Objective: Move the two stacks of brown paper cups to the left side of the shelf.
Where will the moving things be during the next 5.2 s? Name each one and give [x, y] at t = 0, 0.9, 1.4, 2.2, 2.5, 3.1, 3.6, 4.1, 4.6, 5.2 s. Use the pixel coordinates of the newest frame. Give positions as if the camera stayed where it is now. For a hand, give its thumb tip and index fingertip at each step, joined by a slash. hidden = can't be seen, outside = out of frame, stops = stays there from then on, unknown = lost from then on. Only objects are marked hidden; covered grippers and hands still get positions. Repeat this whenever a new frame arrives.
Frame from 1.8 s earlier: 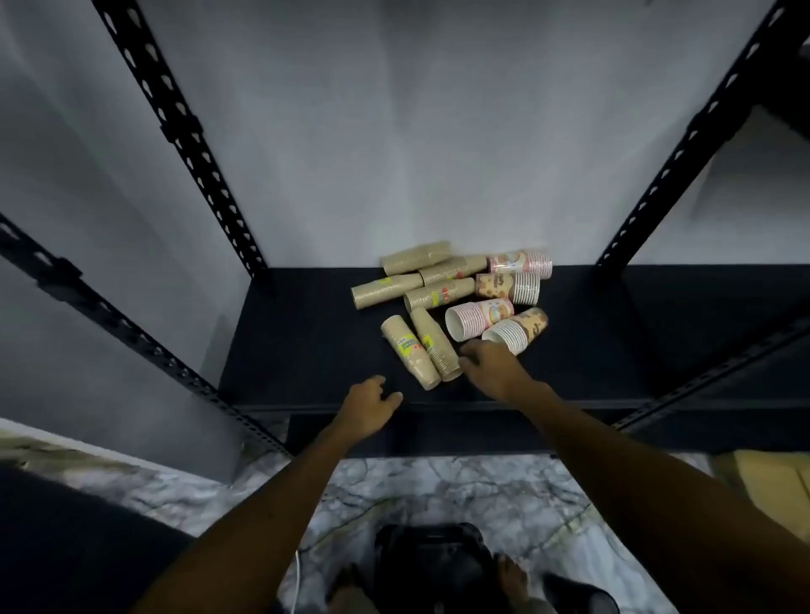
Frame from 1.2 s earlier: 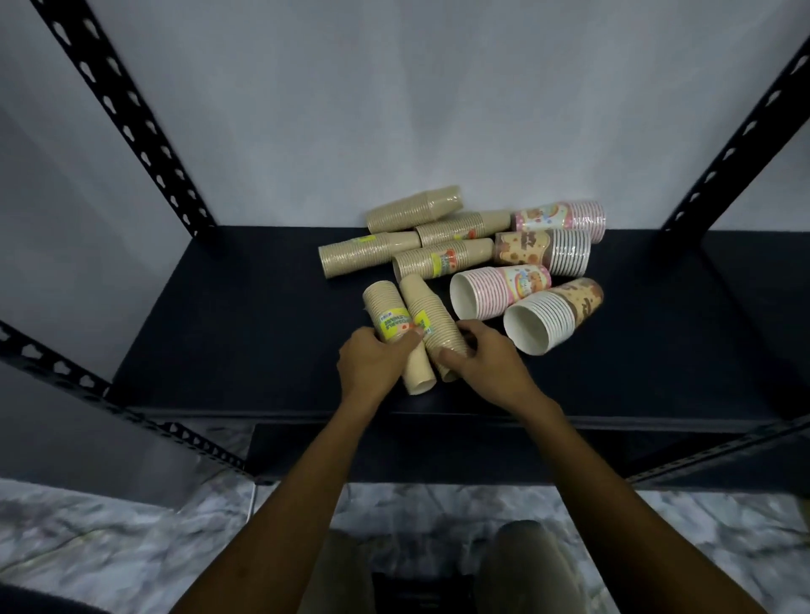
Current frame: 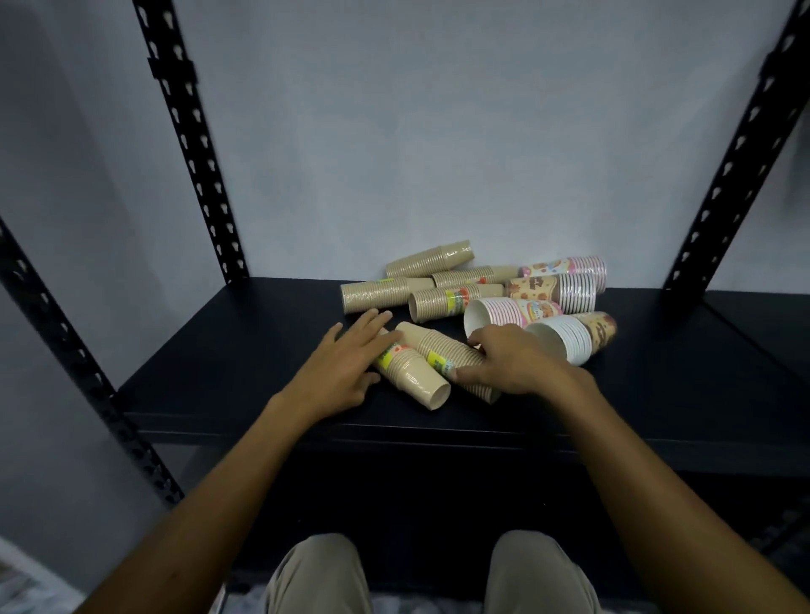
stack of brown paper cups: [408, 371] [364, 313] [369, 312] [368, 315] [367, 314] [367, 314] [315, 313] [188, 305] [179, 294] [178, 292]
stack of brown paper cups: [445, 360] [434, 313] [423, 315] [416, 314] [412, 314] [409, 313] [356, 308] [232, 296] [218, 284] [217, 281]
left hand: [374, 376]/[400, 327] [374, 339]/[366, 315] [375, 359]/[344, 313] [378, 359]/[355, 333] [381, 359]/[359, 322] [377, 358]/[357, 321] [328, 356]/[306, 322] [209, 341]/[183, 320] [200, 333]/[176, 318] [196, 334]/[176, 316]
right hand: [446, 371]/[470, 350] [433, 348]/[441, 319] [424, 352]/[420, 321] [416, 354]/[421, 314] [417, 355]/[417, 316] [409, 355]/[414, 319] [357, 347]/[361, 318] [240, 331]/[246, 307] [229, 317]/[229, 297] [229, 320]/[234, 300]

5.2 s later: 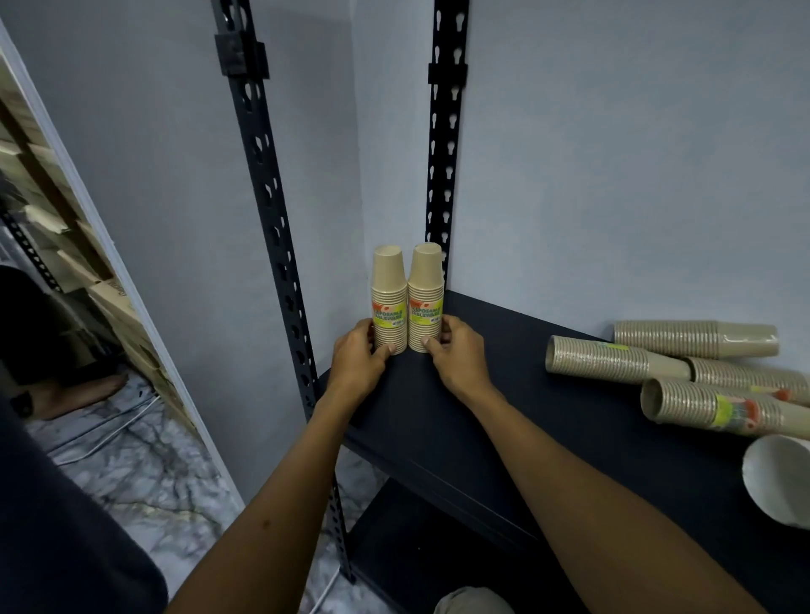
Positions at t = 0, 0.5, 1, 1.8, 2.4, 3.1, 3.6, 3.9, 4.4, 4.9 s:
stack of brown paper cups: [615, 361] [615, 361] [615, 361] [605, 357] [533, 363] [574, 354] [580, 343] [578, 333] [572, 333] [568, 333]
stack of brown paper cups: [724, 409] [724, 409] [724, 409] [713, 400] [688, 416] [633, 387] [628, 348] [622, 343] [617, 342] [613, 345]
left hand: [392, 345]/[380, 319] [395, 350]/[361, 313] [430, 387]/[429, 383] [572, 383]/[584, 342] [577, 377]/[532, 381] [586, 417]/[571, 380] [594, 412]/[575, 362] [600, 401]/[573, 358] [575, 388]/[565, 338] [572, 385]/[569, 342]
right hand: [424, 339]/[433, 318] [424, 344]/[452, 316] [493, 399]/[498, 395] [673, 457]/[668, 410] [689, 419]/[708, 393] [652, 423]/[687, 380] [649, 417]/[662, 366] [633, 405]/[643, 361] [630, 395]/[642, 356] [621, 397]/[628, 359]

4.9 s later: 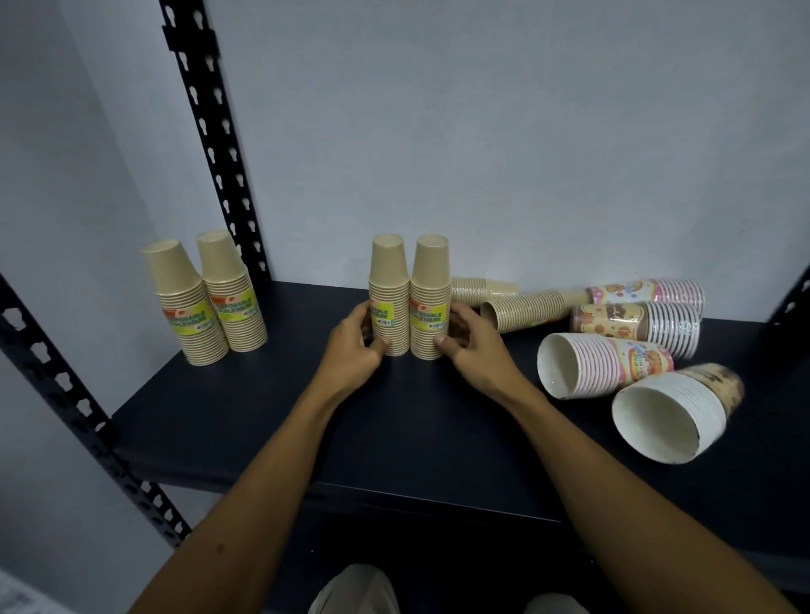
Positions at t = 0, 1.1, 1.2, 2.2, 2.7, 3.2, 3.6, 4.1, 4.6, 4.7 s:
stack of brown paper cups: [390, 295] [396, 298] [396, 299] [349, 313] [227, 329] [194, 327] stops
stack of brown paper cups: [430, 297] [438, 296] [437, 297] [390, 307] [276, 318] [241, 313] stops
left hand: [394, 340]/[384, 302] [408, 344]/[386, 311] [408, 344]/[387, 311] [361, 360]/[338, 332] [249, 381]/[227, 346] [219, 374]/[191, 350] [217, 368]/[183, 349] [221, 366]/[184, 352] [221, 361]/[159, 340] [215, 359]/[152, 341]
right hand: [432, 338]/[433, 304] [438, 339]/[445, 298] [440, 339]/[446, 297] [391, 352]/[398, 316] [287, 361]/[288, 329] [254, 356]/[255, 322] [253, 355]/[256, 321] [251, 353]/[256, 323] [256, 336]/[264, 321] [272, 321]/[278, 318]

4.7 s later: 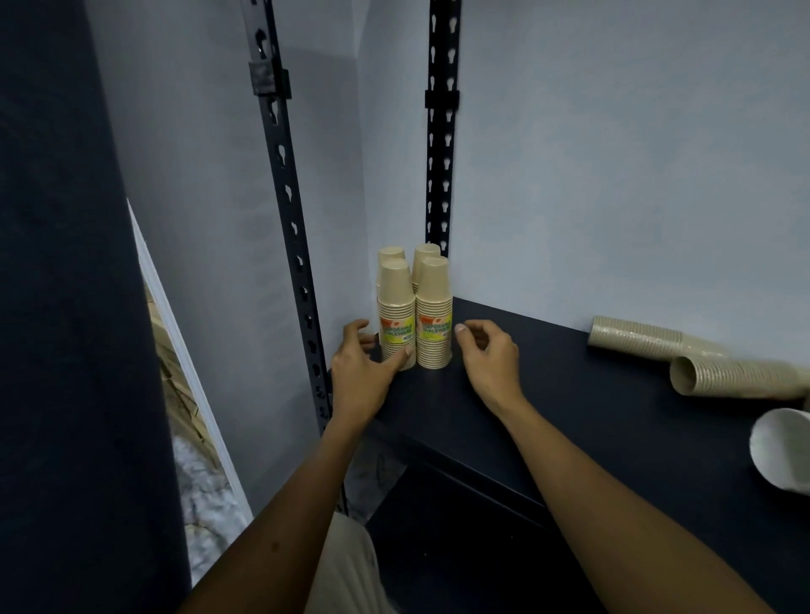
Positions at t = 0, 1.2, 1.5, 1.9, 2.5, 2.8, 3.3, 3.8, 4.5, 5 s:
stack of brown paper cups: [654, 341] [654, 341] [657, 343] [652, 344] [601, 304] [582, 310] [587, 308] [597, 312] stops
stack of brown paper cups: [740, 377] [740, 377] [740, 377] [732, 377] [710, 341] [685, 329] [656, 322] stops
left hand: [410, 345]/[368, 320] [637, 383]/[639, 370] [642, 341]/[642, 317] [644, 349]/[649, 310] [597, 324]/[595, 298] [585, 334]/[574, 311] [601, 335]/[586, 312] [593, 334]/[597, 317] [603, 341]/[595, 318] [600, 343]/[593, 320]
right hand: [459, 325]/[461, 324] [795, 362]/[783, 361] [799, 360]/[792, 343] [781, 390]/[759, 351] [737, 334]/[742, 295] [676, 298]/[698, 264] [628, 342]/[670, 319] [636, 361]/[659, 335] [639, 360]/[653, 339] [634, 360]/[651, 340]

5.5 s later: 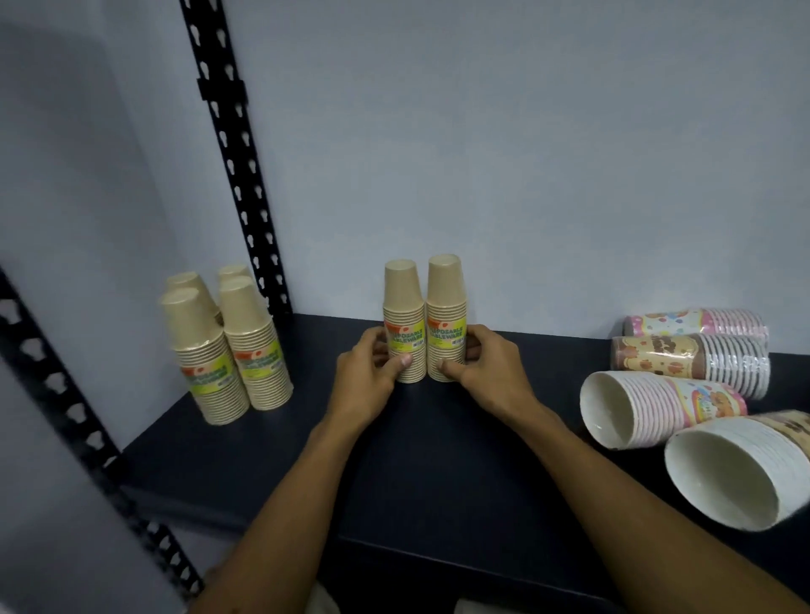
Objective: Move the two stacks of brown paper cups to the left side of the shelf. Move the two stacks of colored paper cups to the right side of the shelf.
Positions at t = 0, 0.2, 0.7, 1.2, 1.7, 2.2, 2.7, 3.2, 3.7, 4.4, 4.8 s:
stack of brown paper cups: [405, 322] [368, 340] [265, 376] [190, 394] [198, 386] [199, 384] [203, 385] [221, 401] stops
stack of brown paper cups: [447, 318] [413, 331] [325, 360] [260, 371] stops
left hand: [409, 356]/[395, 329] [374, 378]/[358, 352] [281, 419]/[264, 387] [208, 438]/[197, 404] [212, 432]/[202, 395] [210, 429]/[201, 402] [221, 441]/[187, 410] [228, 484]/[224, 486] [386, 472]/[384, 453] [572, 403]/[578, 387] [605, 357]/[628, 365]
right hand: [439, 363]/[449, 332] [405, 380]/[415, 343] [323, 418]/[330, 372] [264, 430]/[272, 383] [267, 425]/[272, 377] [270, 422]/[273, 377] [273, 423]/[275, 377] [313, 422]/[313, 387] [450, 493]/[440, 459] outside outside

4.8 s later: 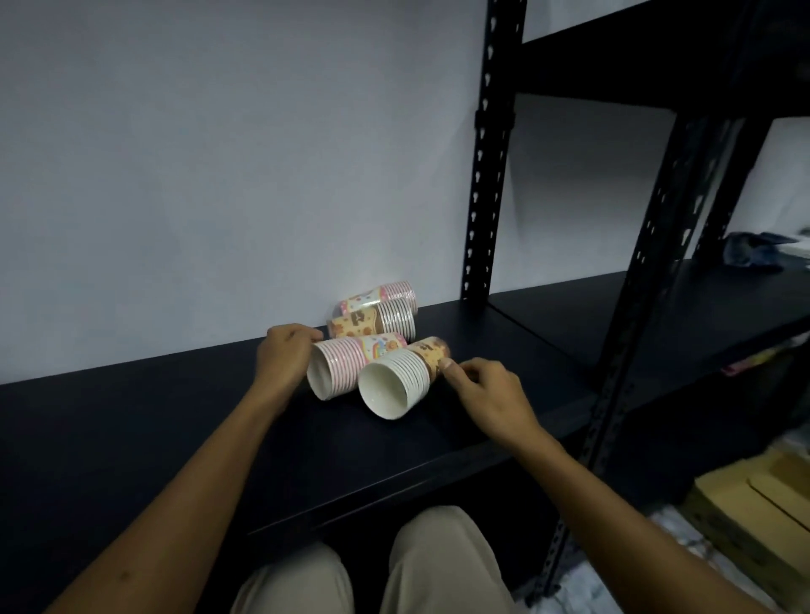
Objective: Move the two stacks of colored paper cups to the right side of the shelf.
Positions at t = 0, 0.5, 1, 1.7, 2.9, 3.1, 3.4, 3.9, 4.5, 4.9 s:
stack of pink patterned paper cups: [356, 362] [343, 365] [254, 347] [221, 320] [234, 340] [281, 345] [382, 340] [487, 320] [477, 305] [477, 305]
stack of brown-and-yellow birthday paper cups: [404, 377] [384, 386] [314, 348] [276, 316] [294, 332] [340, 338] [436, 339] [535, 326] [522, 312] [522, 312]
left hand: [307, 335]/[325, 336] [351, 358]/[333, 370] [262, 385]/[241, 347] [230, 349]/[217, 322] [237, 375]/[221, 342] [280, 383]/[266, 345] [380, 375]/[370, 337] [483, 348]/[475, 319] [472, 331]/[463, 305] [474, 330]/[465, 301]
right hand: [442, 359]/[450, 380] [392, 350]/[407, 365] [303, 364]/[334, 307] [267, 334]/[273, 300] [290, 362]/[296, 321] [335, 372]/[344, 324] [432, 374]/[444, 327] [532, 352]/[552, 315] [521, 333]/[531, 309] [518, 330]/[530, 313]

